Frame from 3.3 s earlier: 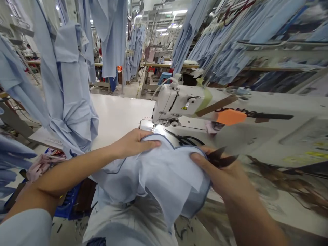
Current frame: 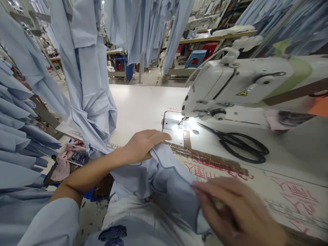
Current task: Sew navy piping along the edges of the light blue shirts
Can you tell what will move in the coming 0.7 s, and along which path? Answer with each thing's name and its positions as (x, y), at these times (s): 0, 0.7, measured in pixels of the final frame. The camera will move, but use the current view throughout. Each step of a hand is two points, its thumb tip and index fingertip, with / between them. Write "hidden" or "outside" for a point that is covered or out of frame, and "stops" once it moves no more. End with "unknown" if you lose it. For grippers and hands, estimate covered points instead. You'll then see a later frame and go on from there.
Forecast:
light blue shirt with navy piping and flower patch: (156, 176) (173, 177)
small black thread snips: (220, 207) (250, 169)
left hand: (163, 143)/(165, 149) (181, 159)/(159, 159)
right hand: (197, 192)/(195, 188) (217, 157)/(212, 157)

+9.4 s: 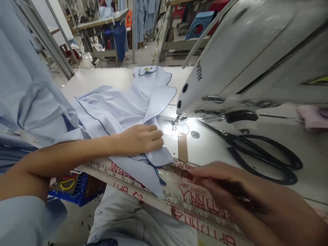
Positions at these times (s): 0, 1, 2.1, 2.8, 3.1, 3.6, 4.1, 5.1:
light blue shirt with navy piping and flower patch: (126, 120) (132, 126) (134, 125) (133, 125) (133, 125) (132, 124) stops
small black thread snips: (238, 193) (196, 164) hidden (195, 183) (197, 184) (196, 182) (196, 157) (212, 187)
left hand: (160, 141)/(158, 143) (169, 160)/(161, 159) (171, 152)/(168, 159) (170, 152)/(168, 161) (170, 152)/(169, 161) (171, 153)/(168, 162) (162, 144)/(157, 149) (173, 147)/(165, 153)
right hand: (202, 177)/(190, 175) (177, 156)/(175, 161) unknown

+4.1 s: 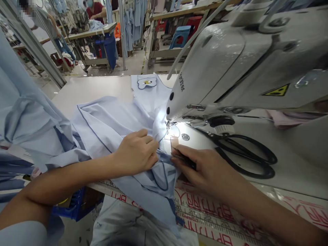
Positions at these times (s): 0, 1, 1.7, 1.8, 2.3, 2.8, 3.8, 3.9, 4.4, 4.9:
light blue shirt with navy piping and flower patch: (123, 130) (124, 131) (123, 132) (123, 132) (123, 131) (123, 130) (123, 123) (122, 123) (123, 131) (124, 132)
small black thread snips: (187, 161) (203, 190) (189, 187) (189, 187) (196, 174) (185, 159) hidden hidden (185, 177) (189, 173)
left hand: (155, 150)/(150, 156) (165, 153)/(158, 158) (165, 153)/(159, 160) (164, 153)/(158, 160) (165, 154)/(159, 160) (159, 150)/(161, 150) (166, 149)/(163, 155) (166, 148)/(159, 153) (158, 174)/(165, 169) (165, 176)/(159, 163)
right hand: (169, 158)/(178, 164) (188, 159)/(175, 175) (171, 156)/(168, 171) (172, 156)/(169, 171) (174, 155)/(176, 165) (168, 155)/(177, 164) (179, 160)/(167, 159) (175, 159)/(166, 159) (179, 162)/(171, 163) (188, 164)/(171, 163)

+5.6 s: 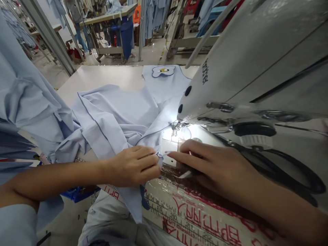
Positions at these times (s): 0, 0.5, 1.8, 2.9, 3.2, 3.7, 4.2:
light blue shirt with navy piping and flower patch: (126, 123) (125, 122) (123, 123) (127, 117) (127, 117) (127, 117) (130, 114)
small black thread snips: (190, 169) (174, 158) (180, 183) (188, 178) (185, 175) (187, 173) (191, 163)
left hand: (156, 170)/(155, 169) (146, 165)/(148, 166) (156, 161)/(154, 163) (158, 157)/(158, 158) (157, 157)/(159, 156) (153, 155)/(164, 158) (160, 140)/(173, 147)
right hand: (197, 161)/(169, 154) (172, 152)/(159, 153) (182, 173)/(165, 164) (187, 163)/(165, 153) (189, 164)/(169, 154) (191, 163)/(173, 155) (201, 160)/(179, 145)

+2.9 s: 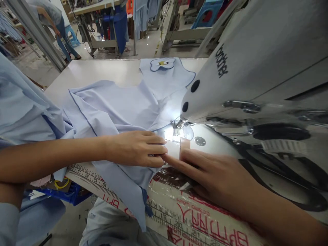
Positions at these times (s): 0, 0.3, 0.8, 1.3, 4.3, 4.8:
light blue shirt with navy piping and flower patch: (123, 118) (124, 117) (123, 117) (127, 113) (129, 101) (128, 102)
small black thread snips: (192, 183) (188, 180) (190, 178) (194, 166) (193, 159) (193, 171)
left hand: (158, 161)/(158, 160) (158, 160)/(159, 159) (153, 158)/(165, 161) (160, 142)/(173, 148) (161, 126)/(176, 137) (176, 131)/(178, 134)
right hand: (190, 166)/(166, 155) (192, 167)/(170, 156) (194, 166)/(174, 157) (203, 161)/(180, 146) (195, 159)/(182, 142) (202, 165)/(177, 143)

